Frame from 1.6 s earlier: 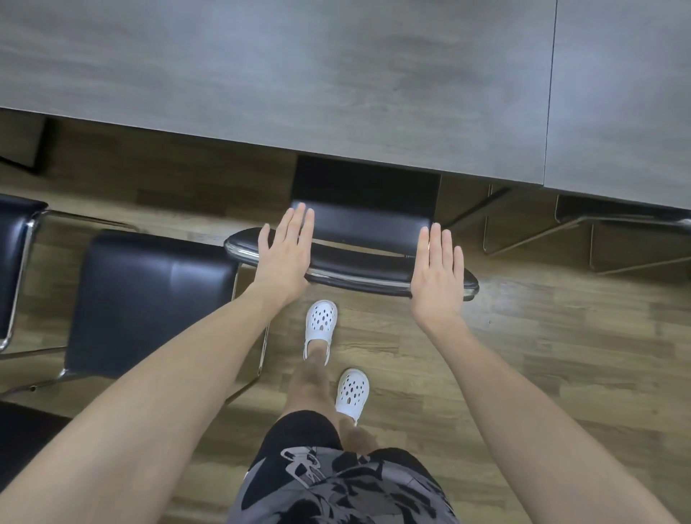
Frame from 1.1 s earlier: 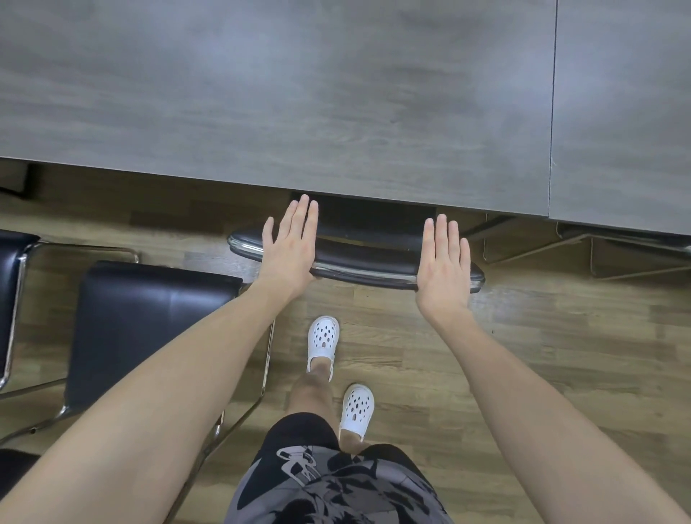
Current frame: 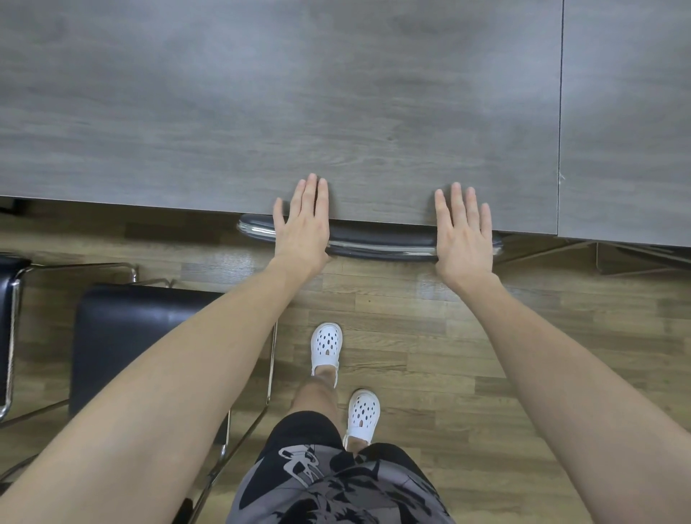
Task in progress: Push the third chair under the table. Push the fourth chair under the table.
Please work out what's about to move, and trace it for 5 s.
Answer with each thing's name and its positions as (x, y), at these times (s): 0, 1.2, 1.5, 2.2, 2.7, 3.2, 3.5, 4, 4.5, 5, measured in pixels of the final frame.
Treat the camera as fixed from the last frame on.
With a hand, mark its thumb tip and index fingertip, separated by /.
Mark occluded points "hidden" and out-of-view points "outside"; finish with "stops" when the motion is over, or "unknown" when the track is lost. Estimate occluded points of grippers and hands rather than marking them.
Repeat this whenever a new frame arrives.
black chair with chrome frame: (370, 238) (378, 226) stops
black chair with chrome frame: (130, 357) (130, 357) (130, 357) (130, 357) (130, 357) (130, 357) (130, 357) (130, 357) (170, 398) (178, 392)
left hand: (326, 258)/(316, 181) (333, 416)/(314, 354) (311, 468)/(285, 410) outside/(122, 520) outside outside outside outside outside outside
right hand: (452, 253)/(447, 190) (386, 405)/(403, 349) (355, 453)/(370, 396) outside/(213, 494) outside outside/(130, 521) outside/(119, 518) outside outside outside

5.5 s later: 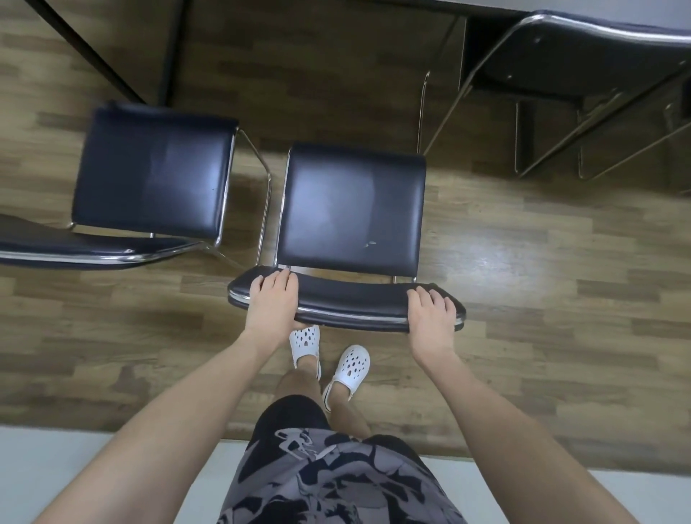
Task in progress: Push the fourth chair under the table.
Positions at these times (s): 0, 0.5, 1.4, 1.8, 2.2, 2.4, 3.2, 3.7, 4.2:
black chair with chrome frame: (349, 248) (348, 247) (356, 227) (359, 214) (362, 195) (364, 181) (363, 133) (362, 108) (367, 92)
left hand: (307, 323)/(291, 273) (300, 321)/(290, 267) (306, 292)/(299, 237) (314, 277)/(303, 217) (325, 254)/(309, 192) (331, 237)/(310, 176) (325, 176)/(309, 108) (325, 138)/(311, 69) (333, 103)/(317, 35)
right hand: (421, 329)/(413, 295) (421, 329)/(413, 291) (437, 299)/(430, 249) (440, 273)/(434, 225) (443, 251)/(437, 201) (444, 234)/(437, 185) (440, 178)/(434, 124) (440, 140)/(434, 91) (443, 105)/(438, 57)

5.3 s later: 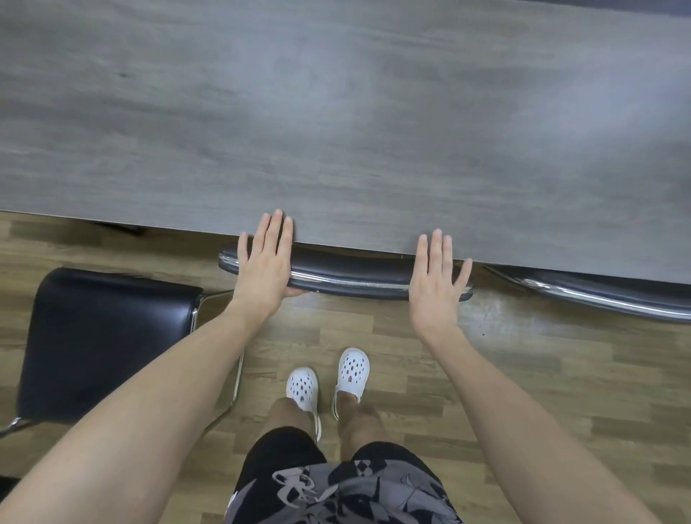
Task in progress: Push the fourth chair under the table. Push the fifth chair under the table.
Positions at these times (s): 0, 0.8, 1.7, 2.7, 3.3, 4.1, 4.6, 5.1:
black chair with chrome frame: (348, 273) (352, 273) (362, 239) stops
black chair with chrome frame: (103, 357) (103, 357) (103, 357) (103, 357) (103, 357) (103, 357) (103, 357) (128, 385)
left hand: (299, 299)/(282, 222) (307, 289)/(284, 213) (267, 356)/(244, 305) (123, 513)/(107, 448) outside/(100, 501) outside outside outside
right hand: (437, 281)/(431, 240) (440, 282)/(433, 229) (327, 356)/(340, 306) (187, 506)/(207, 453) outside/(211, 498) outside/(104, 489) outside outside

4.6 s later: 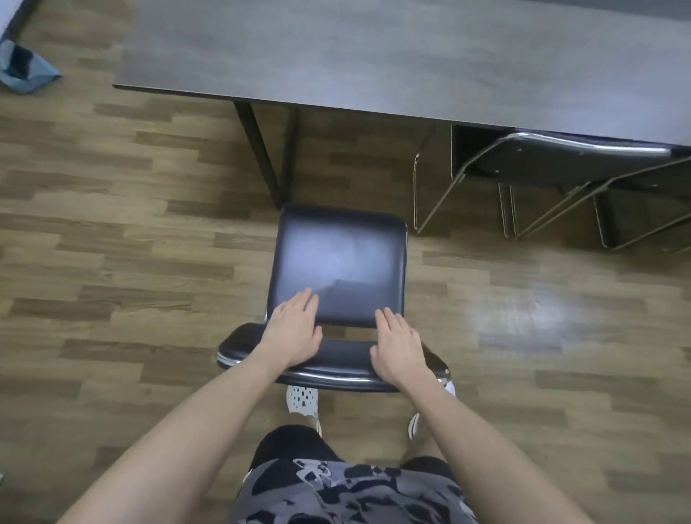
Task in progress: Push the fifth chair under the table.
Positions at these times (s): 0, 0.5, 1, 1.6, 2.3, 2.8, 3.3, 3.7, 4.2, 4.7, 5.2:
black chair with chrome frame: (337, 303) (338, 302) (338, 299) (338, 299) (334, 298) (340, 277) (346, 255) (351, 236) (361, 209) (364, 195) (367, 184)
left hand: (318, 324)/(314, 292) (280, 379)/(291, 333) (290, 384)/(285, 345) (283, 381)/(284, 337) (273, 373)/(278, 317) (281, 342)/(280, 281) (293, 315)/(291, 255) (303, 290)/(301, 230) (321, 248)/(315, 194) (327, 220)/(323, 166) (329, 202)/(323, 146)
right hand: (375, 343)/(381, 309) (372, 396)/(379, 347) (383, 387)/(384, 361) (385, 386)/(383, 353) (380, 380)/(379, 346) (388, 348)/(389, 304) (398, 324)/(397, 272) (399, 288)/(404, 243) (415, 248)/(414, 204) (420, 222)/(418, 178) (421, 195)/(418, 158)

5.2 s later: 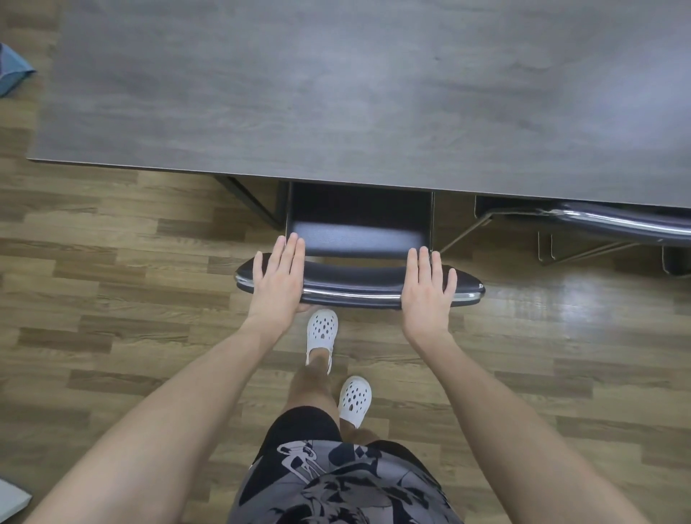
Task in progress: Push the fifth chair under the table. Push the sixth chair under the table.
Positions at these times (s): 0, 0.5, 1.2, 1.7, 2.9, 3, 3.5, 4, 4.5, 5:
black chair with chrome frame: (360, 254) (357, 239) (355, 212) (358, 201) stops
left hand: (302, 310)/(292, 242) (304, 279)/(293, 208) (305, 241)/(296, 165) (307, 226)/(300, 152) (323, 267)/(317, 208) (320, 286)/(313, 229) (268, 275)/(258, 219) (148, 252)/(151, 204) (125, 219)/(127, 172) (132, 175)/(133, 134)
right hand: (421, 302)/(420, 252) (421, 275)/(420, 222) (425, 224)/(422, 175) (426, 217)/(422, 163) (373, 273)/(389, 223) (368, 282)/(384, 234) (317, 280)/(337, 242) (203, 266)/(228, 239) (165, 239)/(191, 208) (167, 187)/(188, 164)

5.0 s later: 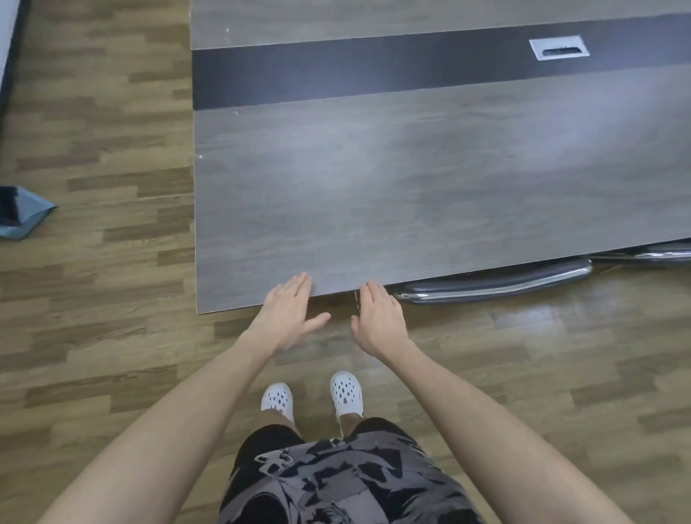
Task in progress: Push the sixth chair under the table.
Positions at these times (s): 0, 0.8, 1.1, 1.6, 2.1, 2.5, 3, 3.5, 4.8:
left hand: (327, 310)/(307, 272) (244, 282)/(254, 238) (217, 282)/(233, 243) (218, 271)/(233, 241) (207, 232)/(228, 205) (167, 198)/(196, 177) (157, 183)/(188, 165) (171, 160)/(199, 146) (169, 48)/(199, 41)
right hand: (355, 313)/(363, 288) (279, 288)/(300, 270) (251, 299)/(274, 283) (258, 299)/(280, 285) (235, 274)/(261, 269) (186, 234)/(215, 235) (180, 230)/(213, 233) (187, 213)/(218, 216) (179, 91)/(206, 98)

